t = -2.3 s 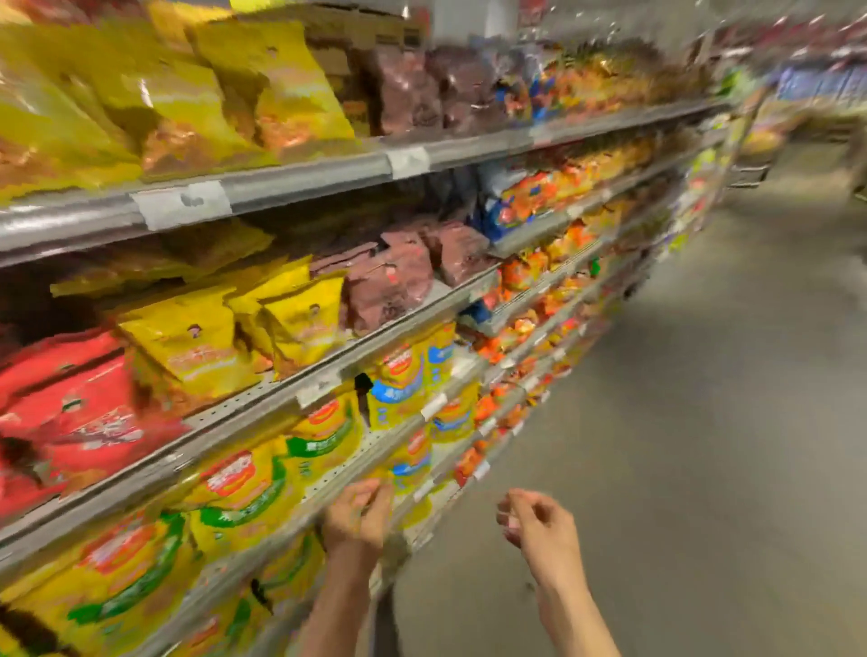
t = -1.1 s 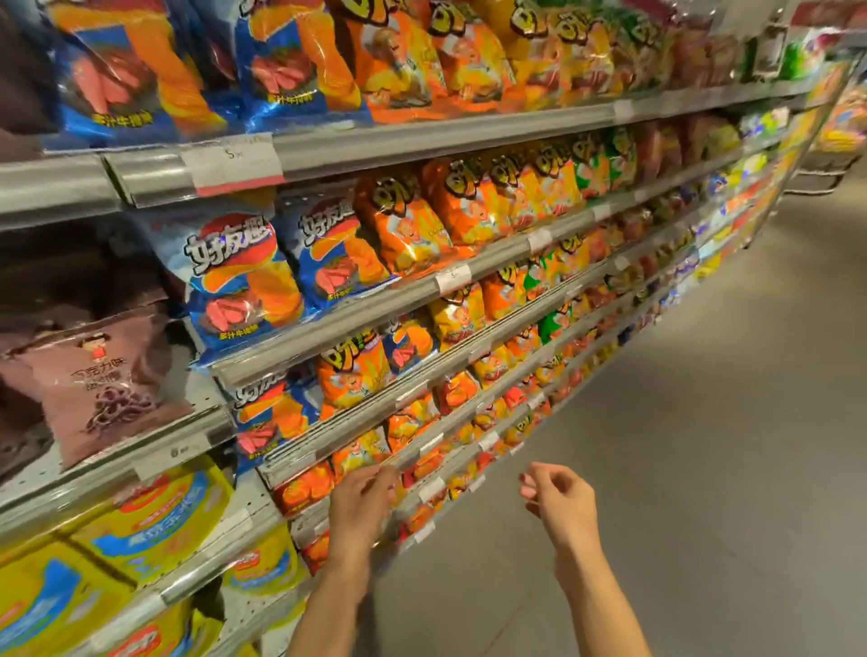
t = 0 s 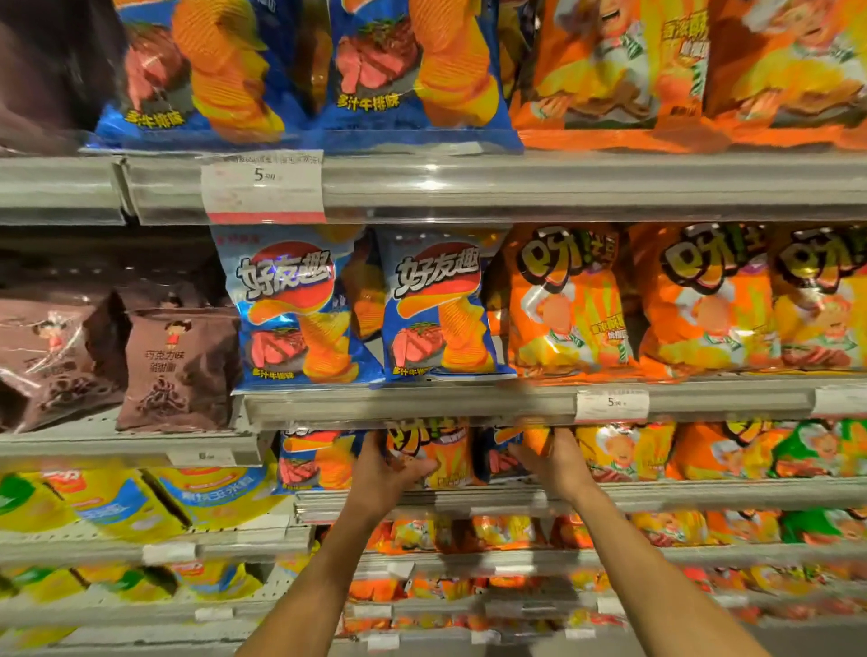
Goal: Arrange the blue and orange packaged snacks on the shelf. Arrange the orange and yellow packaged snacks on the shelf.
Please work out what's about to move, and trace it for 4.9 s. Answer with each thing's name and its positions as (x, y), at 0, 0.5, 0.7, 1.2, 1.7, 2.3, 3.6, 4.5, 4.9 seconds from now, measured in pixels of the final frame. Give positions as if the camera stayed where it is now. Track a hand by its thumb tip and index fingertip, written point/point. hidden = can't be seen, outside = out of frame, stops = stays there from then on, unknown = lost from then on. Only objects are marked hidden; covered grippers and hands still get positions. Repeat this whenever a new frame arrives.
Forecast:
orange potato snack bag: (431, 454) (437, 453) (432, 451) (463, 450) (536, 448) hidden (526, 454) stops
blue chip bag: (512, 454) (509, 453) (510, 448) (586, 474) (655, 519) (506, 494) (412, 457) stops
orange potato snack bag: (722, 450) (722, 450) (722, 450) (722, 450) (722, 450) (722, 450) (722, 450) (744, 447) (746, 445)
left hand: (433, 464)/(406, 431) (447, 461)/(414, 430) (442, 449)/(418, 442) (471, 446)/(444, 433) (547, 455)/(516, 436) (434, 461)/(444, 476) (453, 494)/(456, 484) (659, 455)/(593, 418) (647, 455)/(578, 412)
right hand: (511, 449)/(516, 426) (506, 444)/(514, 432) (507, 432)/(522, 419) (584, 485)/(597, 470) (651, 551)/(663, 529) (510, 519)/(518, 489) (492, 484)/(495, 467) (739, 459)/(753, 423) (739, 453)/(743, 410)

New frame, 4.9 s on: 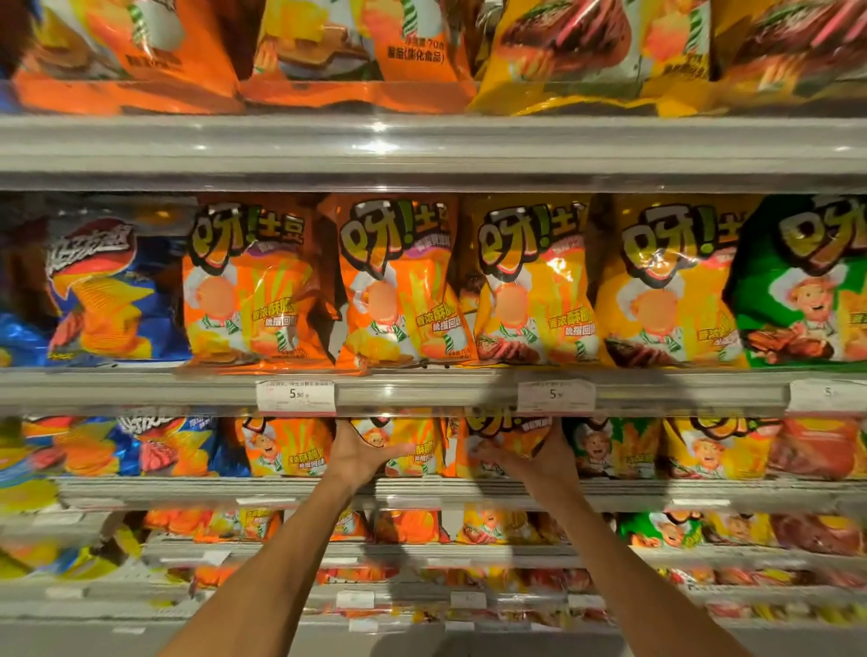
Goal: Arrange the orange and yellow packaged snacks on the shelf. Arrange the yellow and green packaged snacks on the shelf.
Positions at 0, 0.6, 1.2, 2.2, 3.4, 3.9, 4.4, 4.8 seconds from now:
yellow potato snack bag: (400, 444) (442, 443) (525, 444) (514, 447) stops
orange potato snack bag: (504, 442) (564, 473) (644, 512) (385, 451) (397, 447) stops
green potato snack bag: (614, 447) (614, 447) (614, 447) (614, 447) (614, 447) (614, 447) (614, 448) (638, 447)
left hand: (411, 450)/(364, 403) (456, 452)/(423, 415) (523, 457)/(494, 429) (313, 524)/(322, 479) (489, 505)/(495, 496) (633, 473)/(594, 450) (624, 457)/(586, 429) (641, 448)/(613, 434)
right hand: (482, 450)/(527, 405) (547, 478)/(589, 442) (625, 548)/(656, 500) (382, 434)/(410, 415) (530, 508)/(538, 494) (749, 481)/(776, 458) (705, 449)/(725, 411) (724, 434)/(744, 408)

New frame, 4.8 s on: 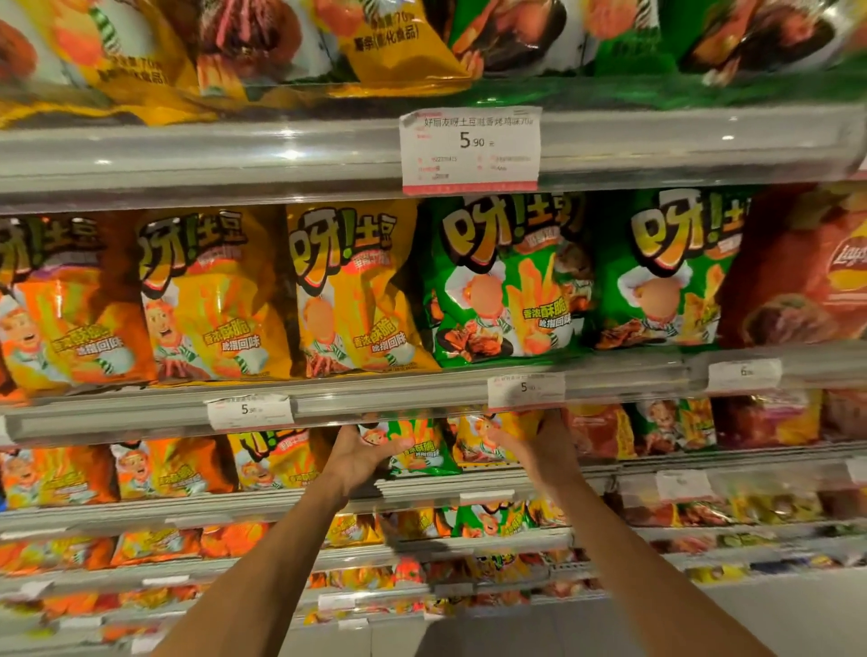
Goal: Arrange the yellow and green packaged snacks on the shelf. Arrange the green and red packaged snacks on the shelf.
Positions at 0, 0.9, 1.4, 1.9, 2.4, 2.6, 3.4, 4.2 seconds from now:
green potato snack bag: (410, 447) (494, 438) stops
yellow potato snack bag: (493, 439) (600, 488) (509, 508) (373, 480) (378, 448) stops
left hand: (408, 448)/(395, 435) (509, 445)/(463, 429) (430, 483)/(414, 458) (297, 538)/(286, 492) (299, 537)/(283, 480) (300, 539)/(284, 481) (511, 514)/(502, 487) (596, 434)/(562, 417)
right hand: (483, 429)/(521, 399) (593, 534)/(621, 483) (498, 553)/(520, 497) (358, 487)/(421, 429) (365, 451)/(410, 414) (359, 454)/(425, 416) (586, 493)/(586, 480) (650, 430)/(656, 402)

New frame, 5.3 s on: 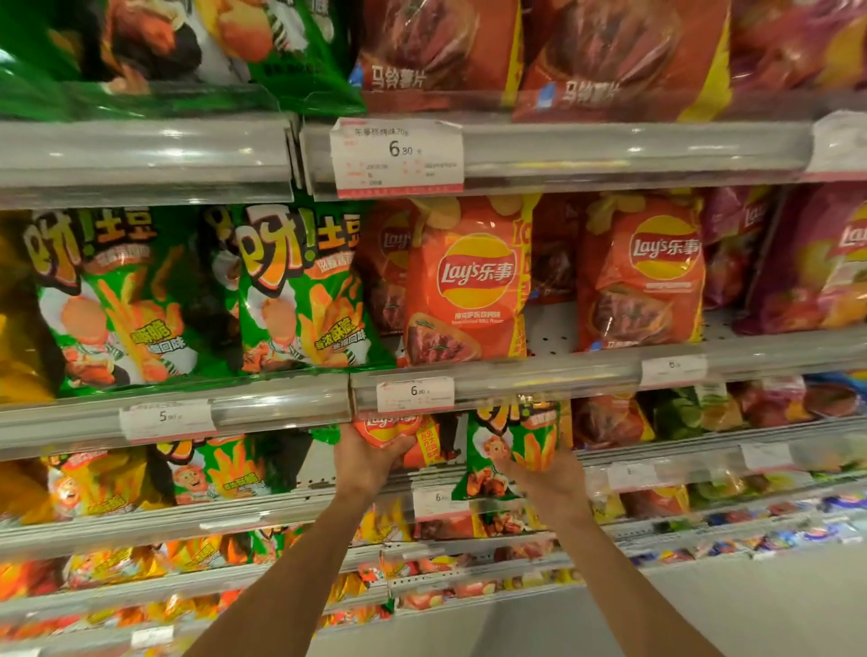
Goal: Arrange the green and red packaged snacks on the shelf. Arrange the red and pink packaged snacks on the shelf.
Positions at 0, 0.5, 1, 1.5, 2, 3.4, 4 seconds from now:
red Lay's chip bag: (402, 439) (445, 435) (425, 440) (444, 440) stops
green potato snack bag: (515, 447) (562, 465) (501, 477) (353, 479) (330, 452) (342, 453) (342, 453)
left hand: (412, 440)/(374, 417) (460, 441)/(417, 415) (431, 468)/(409, 433) (285, 538)/(292, 506) (273, 547)/(274, 483) (443, 527)/(417, 500) (550, 442)/(506, 418)
right hand: (495, 455)/(521, 444) (534, 496)/(561, 466) (477, 514)/(504, 471) (334, 494)/(364, 453) (312, 439)/(351, 415) (512, 482)/(513, 466) (630, 438)/(643, 417)

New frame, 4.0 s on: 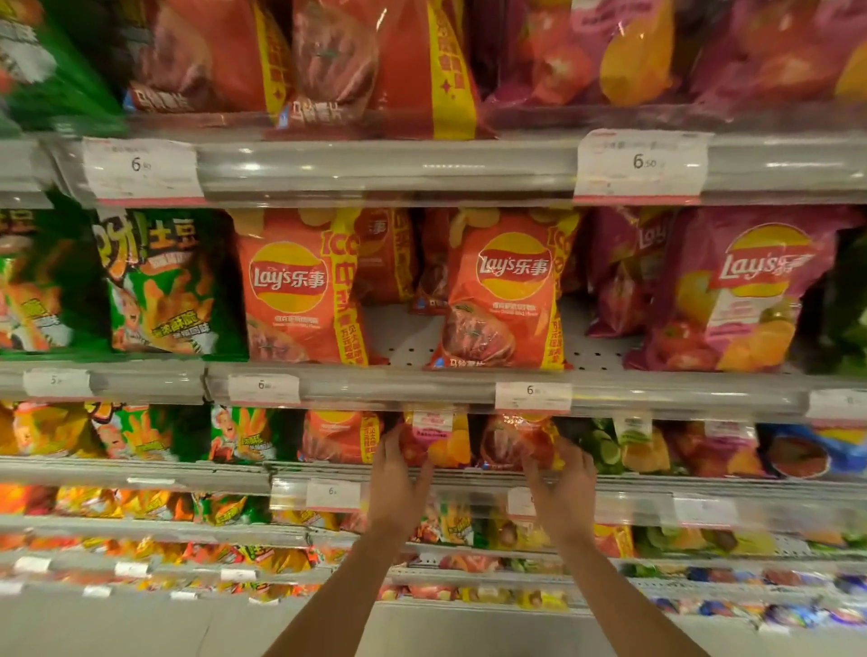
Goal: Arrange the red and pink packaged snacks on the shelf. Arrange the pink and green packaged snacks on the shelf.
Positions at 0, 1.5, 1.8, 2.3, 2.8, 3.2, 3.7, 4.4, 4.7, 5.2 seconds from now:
pink Lay's chip bag: (435, 436) (437, 437) (468, 437) (535, 442) (521, 441) (540, 442) stops
red Lay's chip bag: (520, 440) (530, 444) (561, 465) (642, 481) (590, 484) (483, 469) (432, 437) (429, 435) (430, 435) (429, 442)
left hand: (432, 453)/(400, 423) (447, 438)/(418, 416) (479, 436)/(448, 416) (540, 444)/(506, 425) (533, 471)/(506, 431) (394, 488)/(403, 465) (368, 496)/(377, 450) (382, 533)/(385, 492) (380, 494)/(384, 458) (444, 487)/(433, 465)
right hand: (525, 463)/(551, 443) (517, 432)/(551, 413) (543, 471)/(582, 448) (615, 505)/(659, 479) (563, 514)/(608, 484) (460, 482)/(514, 448) (414, 428)/(463, 409) (406, 443)/(456, 423) (404, 447)/(460, 432) (474, 470)/(482, 446)

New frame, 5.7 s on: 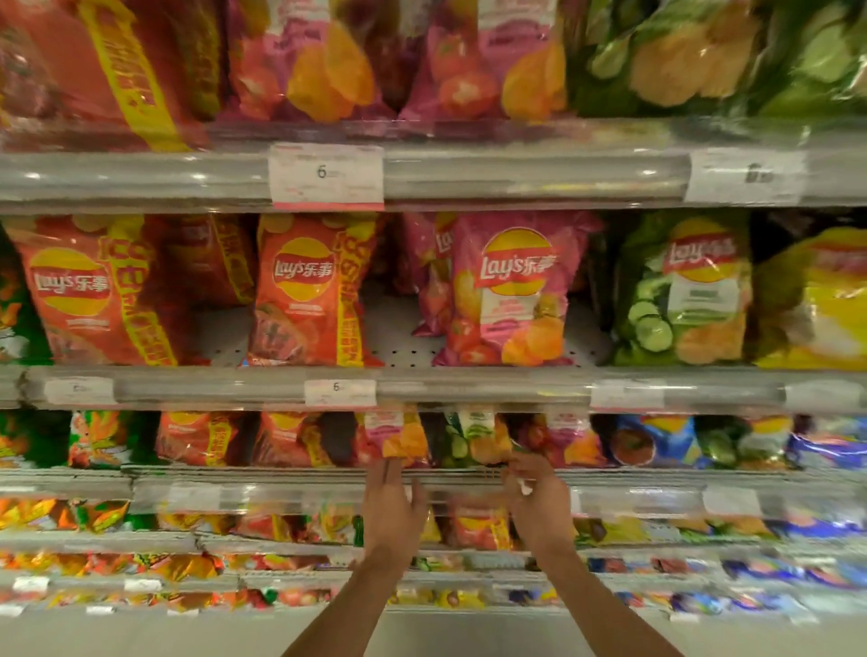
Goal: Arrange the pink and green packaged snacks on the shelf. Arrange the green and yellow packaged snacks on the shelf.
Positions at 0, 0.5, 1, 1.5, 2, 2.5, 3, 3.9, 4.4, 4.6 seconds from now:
pink Lay's chip bag: (392, 436) (392, 436) (396, 442) (399, 443) (398, 442) (469, 438) (483, 440) (493, 442) stops
green Lay's cucumber chip bag: (475, 438) (475, 438) (467, 441) (463, 440) (482, 437) (576, 453) (579, 466) (398, 445) (378, 437) (375, 437)
left hand: (416, 481)/(410, 460) (390, 460)/(373, 437) (402, 437)/(368, 420) (400, 442)/(387, 425) (397, 437)/(382, 420) (470, 437)/(452, 420) (494, 454)/(472, 434) (328, 495)/(331, 463) (315, 503)/(319, 457) (318, 502)/(322, 459)
right hand: (508, 476)/(508, 463) (484, 448)/(509, 426) (449, 437)/(501, 423) (452, 435)/(495, 427) (472, 434)/(515, 415) (556, 462)/(614, 439) (554, 486)/(610, 462) (378, 451)/(439, 421) (362, 440)/(413, 420) (360, 441)/(408, 428)

